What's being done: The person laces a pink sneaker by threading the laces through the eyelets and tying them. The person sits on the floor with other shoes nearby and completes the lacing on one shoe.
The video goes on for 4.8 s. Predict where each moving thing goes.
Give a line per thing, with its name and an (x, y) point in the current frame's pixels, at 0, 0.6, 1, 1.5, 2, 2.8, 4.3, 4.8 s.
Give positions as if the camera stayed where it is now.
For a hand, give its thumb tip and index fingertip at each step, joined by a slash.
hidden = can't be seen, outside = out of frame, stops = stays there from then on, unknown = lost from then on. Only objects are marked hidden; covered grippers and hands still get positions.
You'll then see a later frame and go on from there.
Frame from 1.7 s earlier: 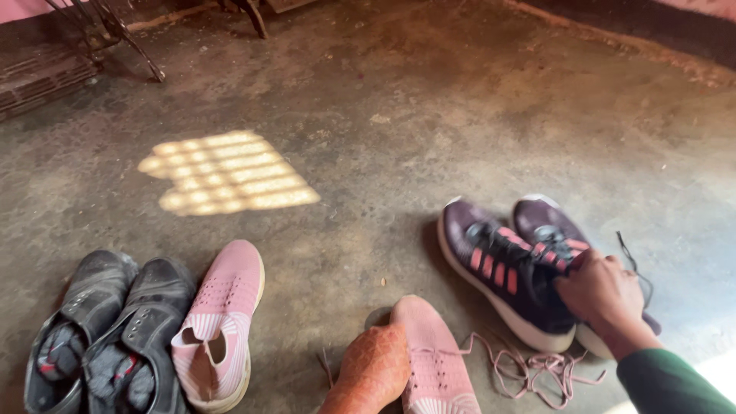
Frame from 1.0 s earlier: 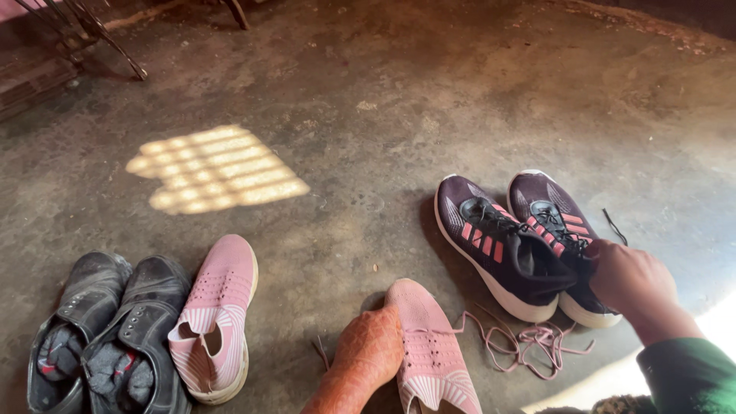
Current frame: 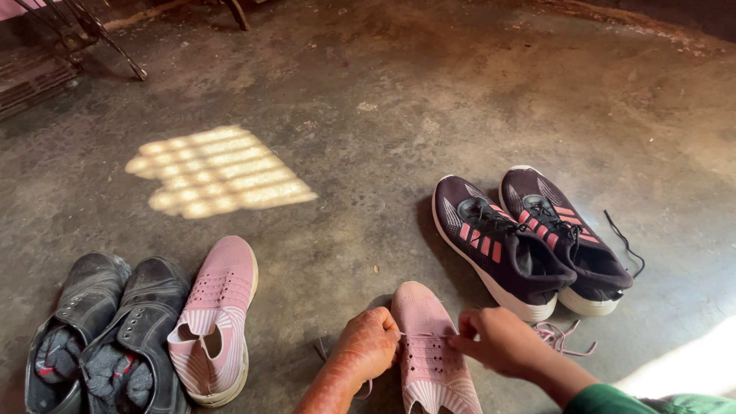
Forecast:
pink knit sneaker: (432, 362) (426, 356) (426, 356) (418, 362) (426, 362) (418, 382) stops
pink shoelace: (428, 336) (427, 333) (431, 329) (411, 336) (408, 336) (418, 339) (431, 300) (438, 294)
left hand: (396, 332)/(394, 338) (380, 309)/(376, 312) (398, 311)/(397, 312) (391, 338)/(386, 337) (387, 326)/(378, 338) (379, 318)/(378, 316) (402, 307)/(400, 311) (361, 330)/(364, 327)
right hand: (452, 344)/(470, 343) (539, 291)/(545, 289) (467, 293)/(478, 268) (427, 343)/(423, 319) (439, 333)/(412, 294) (453, 332)/(452, 326) (496, 295)/(494, 276) (568, 287)/(564, 283)

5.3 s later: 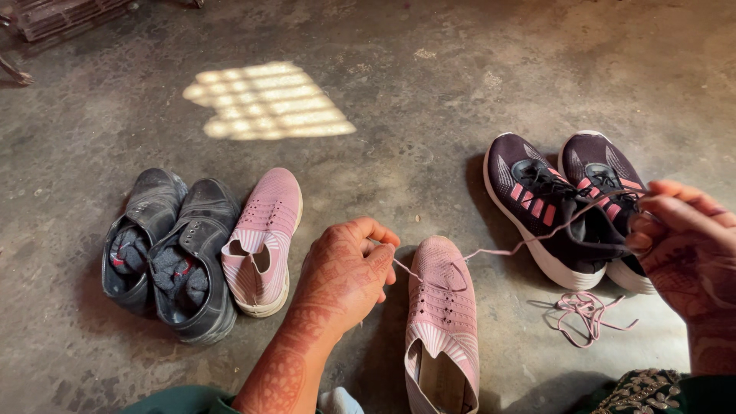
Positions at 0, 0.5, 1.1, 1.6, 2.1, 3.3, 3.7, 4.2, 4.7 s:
pink knit sneaker: (443, 328) (442, 328) (443, 332) (445, 334) (446, 338) (440, 339) (436, 340) (427, 343) (434, 330)
pink shoelace: (466, 259) (456, 284) (441, 287) (446, 285) (446, 287) (432, 298) (441, 298) (433, 302) (434, 294)
left hand: (386, 252)/(390, 248) (399, 284)/(403, 270) (407, 284)/(408, 281) (410, 290)/(409, 280) (412, 291)/(409, 283) (398, 301)/(396, 283) (386, 294)/(386, 286) (393, 292)/(400, 291) (394, 291)/(396, 289)
right hand: (673, 204)/(662, 199) (532, 238)/(517, 250) (462, 277)/(453, 267) (459, 279)/(449, 266) (459, 280)/(449, 272) (443, 318)/(457, 310) (470, 277)/(461, 265) (471, 281)/(466, 276) (454, 287)/(453, 283)

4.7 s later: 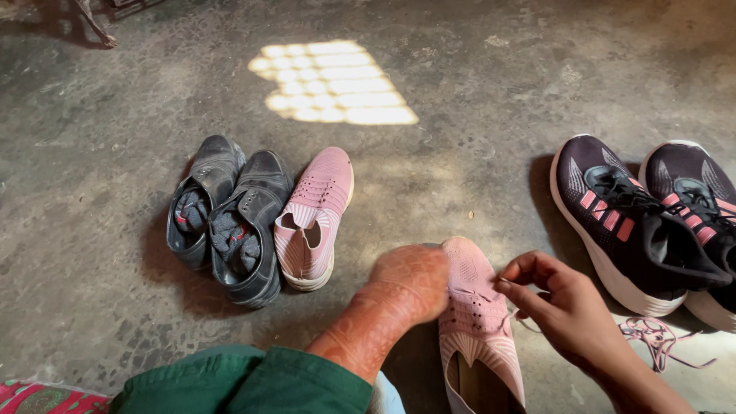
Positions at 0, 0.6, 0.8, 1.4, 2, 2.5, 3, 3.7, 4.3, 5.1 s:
pink knit sneaker: (477, 331) (471, 331) (471, 332) (469, 331) (469, 330) (469, 330) (469, 330) (477, 330) (480, 317) (468, 321)
pink shoelace: (481, 294) (464, 295) (465, 296) (463, 295) (477, 295) (484, 288) (469, 293) (480, 294) (494, 276) (499, 265)
left hand: (438, 286)/(440, 284) (437, 302)/(431, 290) (435, 302)/(431, 289) (434, 303)/(434, 289) (439, 275)/(441, 274) (467, 238)/(478, 243) (467, 245)/(474, 235) (458, 376)/(443, 284) (457, 333)/(443, 276) (442, 271)/(434, 262)
right hand: (504, 290)/(503, 285) (473, 314)/(486, 300) (475, 311)/(487, 304) (475, 307)/(485, 304) (519, 274)/(518, 259) (526, 272)/(535, 237) (492, 312)/(501, 303) (501, 285)/(499, 279) (555, 281)/(570, 278) (578, 273)/(586, 283)

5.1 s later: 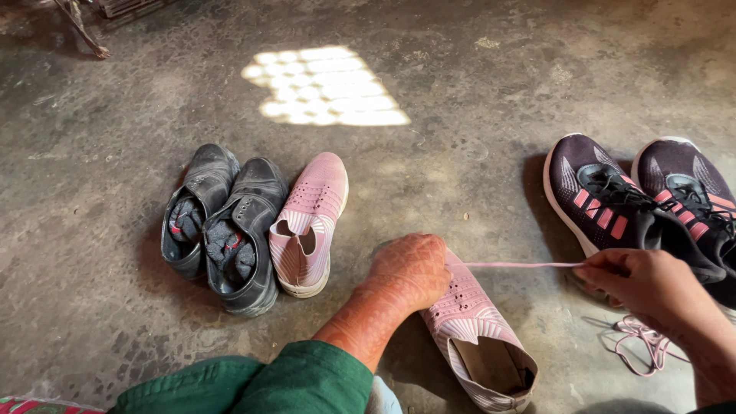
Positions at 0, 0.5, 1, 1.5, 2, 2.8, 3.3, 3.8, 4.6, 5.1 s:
pink knit sneaker: (469, 322) (476, 316) (455, 329) (456, 327) (458, 321) (453, 315) (455, 314) (453, 307) stops
pink shoelace: (500, 265) (504, 293) (488, 285) (478, 300) (479, 297) (479, 288) (472, 284) (475, 276) (464, 280) (461, 278)
left hand: (442, 272)/(434, 262) (451, 342)/(434, 267) (488, 311)/(491, 275) (469, 282)/(452, 269) (462, 287)/(448, 275) (454, 266)/(436, 261) (430, 267)/(428, 265) (437, 252)/(437, 256) (433, 267)/(436, 251) (437, 282)/(450, 274)
right hand: (579, 271)/(588, 281) (548, 267)/(546, 262) (486, 306)/(484, 298) (495, 308)/(499, 309) (563, 253)/(555, 251) (506, 291)/(507, 295) (590, 228)/(588, 221) (522, 263)/(511, 247) (481, 291)/(482, 280) (475, 293)/(477, 285)

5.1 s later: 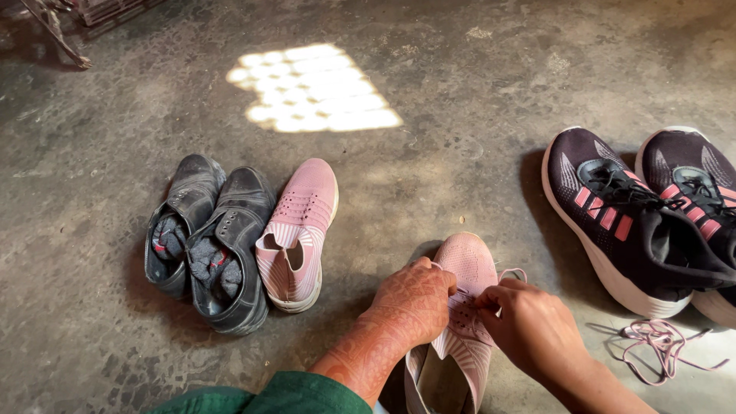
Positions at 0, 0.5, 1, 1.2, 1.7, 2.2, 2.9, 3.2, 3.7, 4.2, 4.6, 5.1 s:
pink knit sneaker: (458, 325) (457, 326) (457, 326) (458, 326) (455, 330) (456, 335) (455, 333) (457, 337) (464, 331) (447, 326) (443, 322) (443, 320)
pink shoelace: (463, 296) (463, 296) (461, 297) (464, 300) (468, 302) (462, 305) (460, 302) (461, 303) (463, 297) (451, 293) (447, 294) (447, 287)
left hand: (437, 302)/(452, 292) (438, 306)/(453, 290) (441, 311)/(451, 295) (442, 312)/(456, 296) (452, 311)/(464, 306) (448, 313)/(448, 305) (440, 298)/(441, 283) (445, 320)/(452, 282) (437, 331)/(430, 297) (455, 341)/(456, 335) (454, 318)/(466, 311) (448, 326)/(459, 314)
right hand: (479, 312)/(481, 302) (472, 311)/(480, 303) (470, 306)/(477, 304) (477, 304)/(480, 313) (478, 302)/(475, 304) (471, 319)/(477, 316) (472, 315)/(481, 310) (466, 314)/(475, 308) (473, 303)/(475, 312) (473, 303)/(474, 308) (473, 305)/(471, 311) (473, 298)/(471, 304)

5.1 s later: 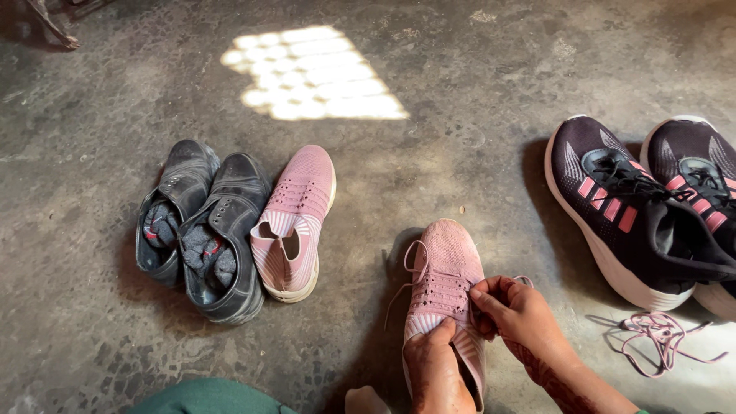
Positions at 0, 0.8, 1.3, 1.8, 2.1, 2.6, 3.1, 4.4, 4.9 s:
pink knit sneaker: (444, 313) (446, 309) (443, 306) (446, 307) (450, 310) (447, 312) (460, 322) (495, 323) (474, 339)
pink shoelace: (449, 279) (450, 279) (448, 281) (451, 280) (455, 280) (446, 277) (458, 290) (462, 260) (476, 295)
left hand: (449, 319)/(460, 307) (442, 296)/(453, 287) (445, 291)/(450, 282) (452, 292)/(458, 283) (461, 298)/(464, 286) (463, 300)/(466, 287) (476, 313)/(473, 306) (485, 313)/(487, 300) (457, 307)/(461, 296)
right hand: (474, 291)/(472, 297) (470, 292)/(467, 295) (464, 298)/(466, 300) (474, 294)/(479, 290) (474, 288)/(482, 283) (471, 299)/(469, 284) (486, 287)/(483, 278) (520, 293)/(513, 277) (505, 309)/(487, 278)

